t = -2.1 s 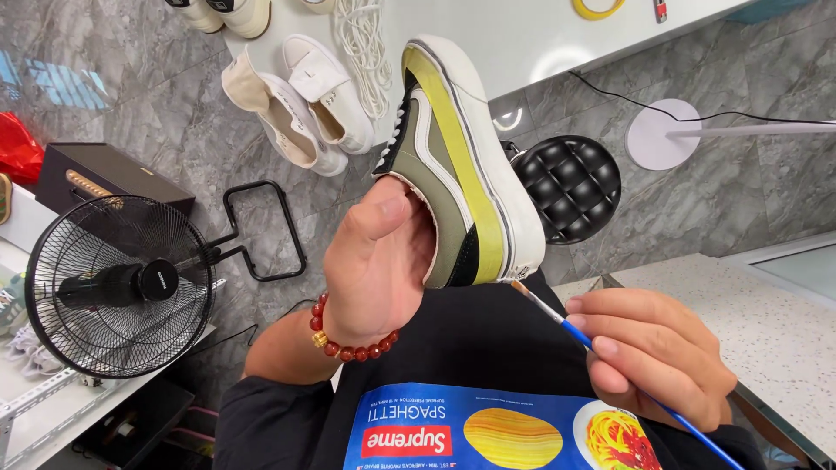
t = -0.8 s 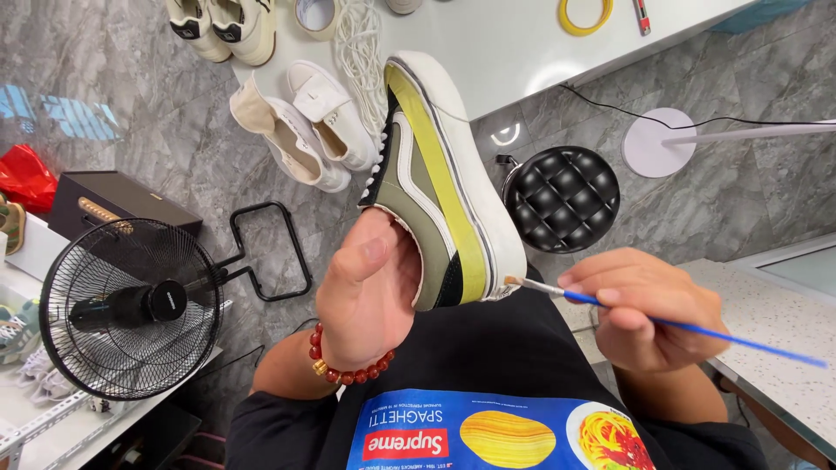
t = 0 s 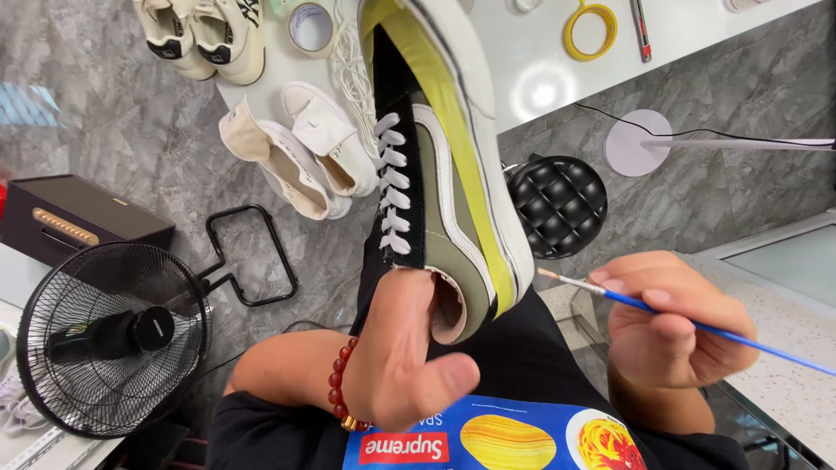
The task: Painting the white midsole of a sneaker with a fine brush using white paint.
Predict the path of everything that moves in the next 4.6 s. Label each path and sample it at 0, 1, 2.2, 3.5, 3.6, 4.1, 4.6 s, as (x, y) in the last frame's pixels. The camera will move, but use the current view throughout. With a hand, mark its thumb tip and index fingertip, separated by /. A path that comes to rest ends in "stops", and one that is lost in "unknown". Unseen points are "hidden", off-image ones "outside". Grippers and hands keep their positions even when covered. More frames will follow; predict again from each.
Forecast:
olive and black sneaker with yellow tape: (447, 163) (449, 153) (476, 173) (478, 183) (478, 183) (466, 159) (445, 150)
blue fine paintbrush: (679, 319) (636, 280) (650, 347) (629, 357) (628, 347) (646, 331) (600, 362)
left hand: (455, 360)/(484, 267) (425, 371)/(453, 252) (413, 375)/(484, 246) (432, 384)/(497, 256) (432, 384)/(497, 247) (416, 323)/(509, 228) (385, 288)/(472, 192)
right hand: (676, 323)/(660, 291) (656, 288)/(652, 265) (662, 354)/(658, 332) (644, 394)/(647, 361) (620, 361)/(632, 332) (619, 330)/(630, 307) (579, 380)/(605, 350)

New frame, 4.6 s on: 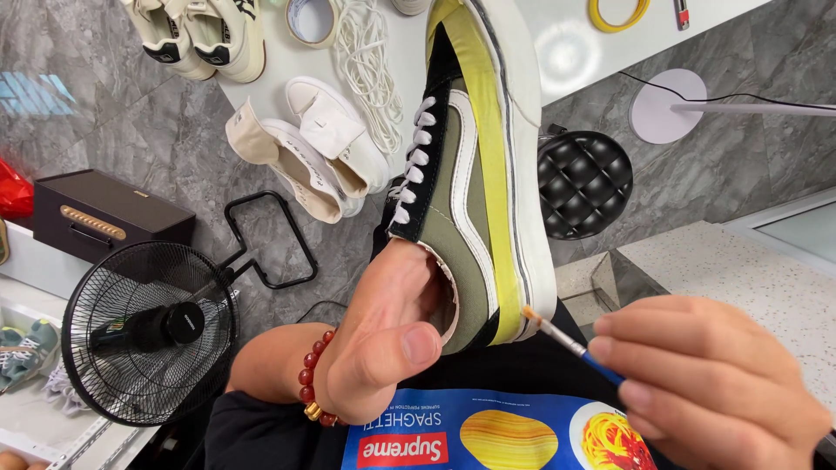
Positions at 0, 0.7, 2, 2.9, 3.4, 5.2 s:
olive and black sneaker with yellow tape: (474, 176) (458, 175) (485, 33) outside outside outside
blue fine paintbrush: (634, 389) (569, 402) (791, 150) outside outside outside
left hand: (421, 338)/(498, 210) (391, 259)/(465, 207) (483, 226)/(472, 195) outside outside (596, 11)/outside
right hand: (611, 405)/(640, 379) (562, 429)/(584, 409) (797, 137)/(761, 155) outside outside outside

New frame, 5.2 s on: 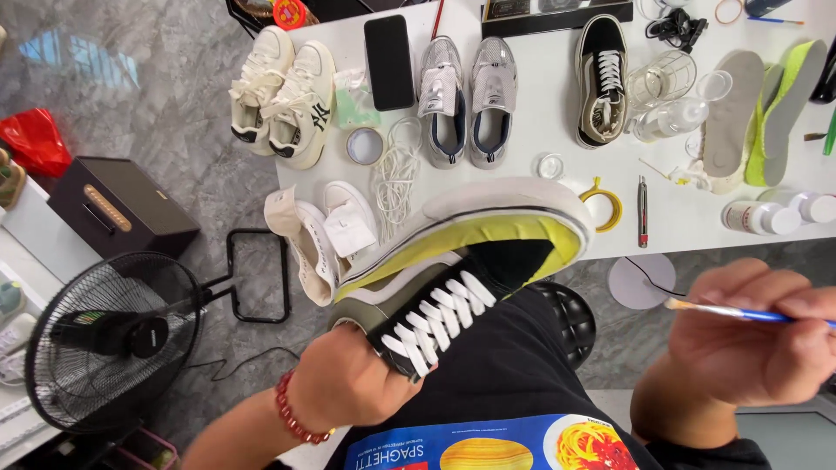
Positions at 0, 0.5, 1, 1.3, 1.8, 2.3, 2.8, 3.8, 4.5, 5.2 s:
olive and black sneaker with yellow tape: (457, 268) (463, 325) (466, 353) (470, 360) (475, 352) (454, 348) (442, 307) (429, 321) (402, 309) (382, 302)
blue fine paintbrush: (764, 316) (794, 352) (776, 331) (765, 318) (763, 309) (748, 310) (755, 319) (695, 416) (711, 414) (721, 394)
right hand: (819, 331)/(774, 320) outside/(778, 354) (829, 356)/(784, 338) (812, 339)/(764, 335) (810, 335)/(755, 317) (802, 323)/(762, 318) (800, 331)/(768, 321) (700, 421)/(694, 396) (718, 402)/(703, 388) (716, 392)/(695, 385)

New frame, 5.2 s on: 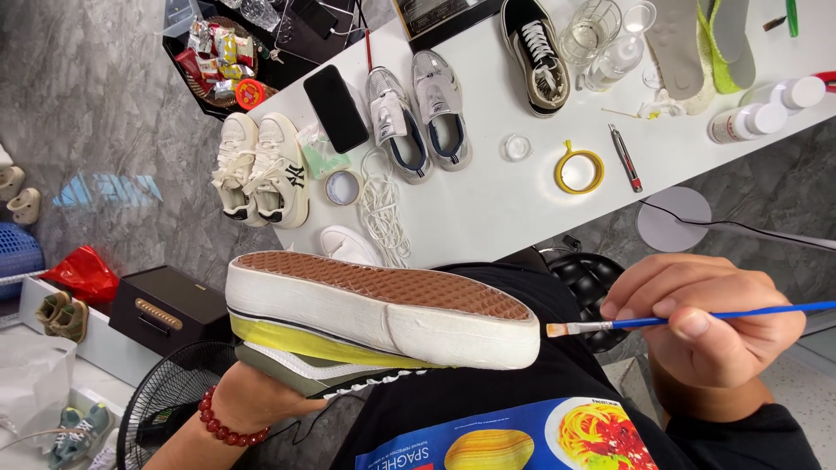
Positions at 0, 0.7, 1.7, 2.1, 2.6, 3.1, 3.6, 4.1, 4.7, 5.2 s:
olive and black sneaker with yellow tape: (376, 324) (377, 328) (399, 317) (402, 319) (400, 318) (398, 327) (383, 324) (375, 312) (414, 222) (418, 239)
blue fine paintbrush: (690, 317) (670, 315) (582, 308) (597, 319) (632, 331) (647, 352) (683, 358) (714, 341) (661, 276) (610, 297)
left hand: (338, 373)/(342, 340) (336, 370)/(345, 338) (371, 368)/(387, 332) (362, 355)/(383, 327) (354, 357)/(371, 328) (355, 373)/(365, 340) (337, 379)/(345, 349) (344, 363)/(340, 328) (390, 337)/(405, 303) (374, 354)/(402, 304)
right hand: (682, 316)/(666, 316) (551, 319)/(563, 322) (554, 309)/(553, 304) (568, 317)/(560, 306) (651, 334)/(637, 307) (667, 357)/(648, 340) (708, 369)/(682, 346) (705, 348)/(684, 326) (637, 260)/(634, 235) (561, 255)/(580, 252)

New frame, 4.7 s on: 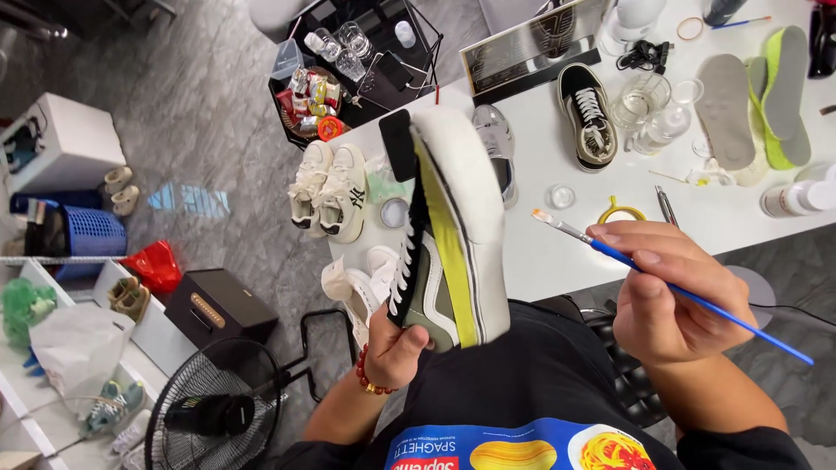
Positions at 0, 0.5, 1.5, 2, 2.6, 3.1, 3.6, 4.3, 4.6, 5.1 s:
olive and black sneaker with yellow tape: (451, 232) (452, 247) (441, 260) (436, 263) (436, 274) (436, 274) (435, 263) (436, 266) (436, 272) (442, 270)
blue fine paintbrush: (673, 289) (620, 297) (600, 356) (625, 109) (634, 168) (590, 242) (608, 309) (598, 348) (583, 323) (577, 340)
left hand: (414, 333)/(432, 307) (398, 345)/(429, 307) (384, 357)/(410, 304) (372, 352)/(396, 301) (370, 354)/(392, 302) (372, 353)/(396, 305) (375, 349)/(400, 314) (377, 354)/(402, 313) (383, 359)/(407, 308) (382, 357)/(404, 345)
right hand: (651, 272)/(649, 249) (578, 258)/(594, 253) (547, 311)/(552, 310) (612, 114)/(594, 120) (602, 164)/(596, 150) (534, 193)/(536, 193) (545, 272)/(554, 254) (531, 297)/(538, 293) (522, 274)/(532, 266) (522, 298)/(527, 288)

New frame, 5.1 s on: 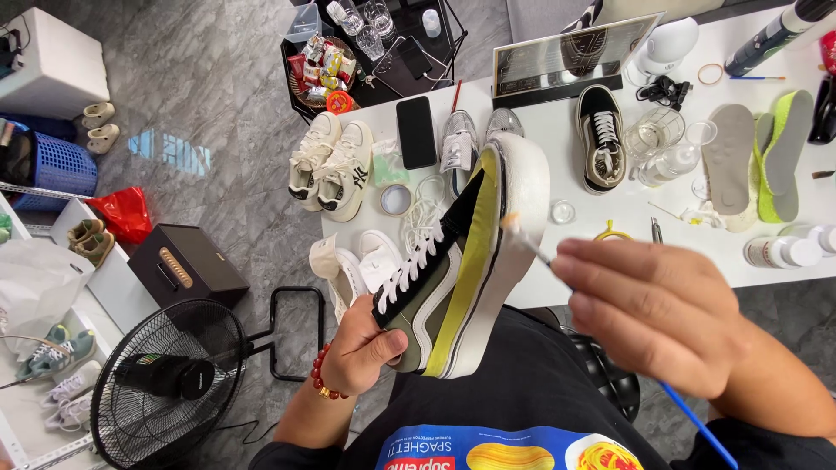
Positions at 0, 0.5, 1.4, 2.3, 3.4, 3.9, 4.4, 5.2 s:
olive and black sneaker with yellow tape: (466, 261) (467, 262) (457, 255) (458, 263) (461, 288) (469, 301) (430, 260) (417, 268)
blue fine paintbrush: (624, 343) (607, 373) (668, 237) (692, 217) (701, 185) (712, 196) (644, 199) (624, 218)
left hand: (395, 338)/(414, 330) (391, 334)/(421, 301) (379, 314)/(415, 277) (381, 320)/(410, 280) (385, 342)/(415, 310) (390, 347)/(420, 302) (391, 336)/(403, 322) (390, 334)/(396, 328)
right hand: (568, 296)/(581, 285) (559, 332)/(571, 320) (655, 222)/(640, 217) (655, 228)/(638, 223) (668, 181)/(646, 186) (688, 193)/(662, 200) (632, 192)/(628, 192) (618, 211)/(614, 208)

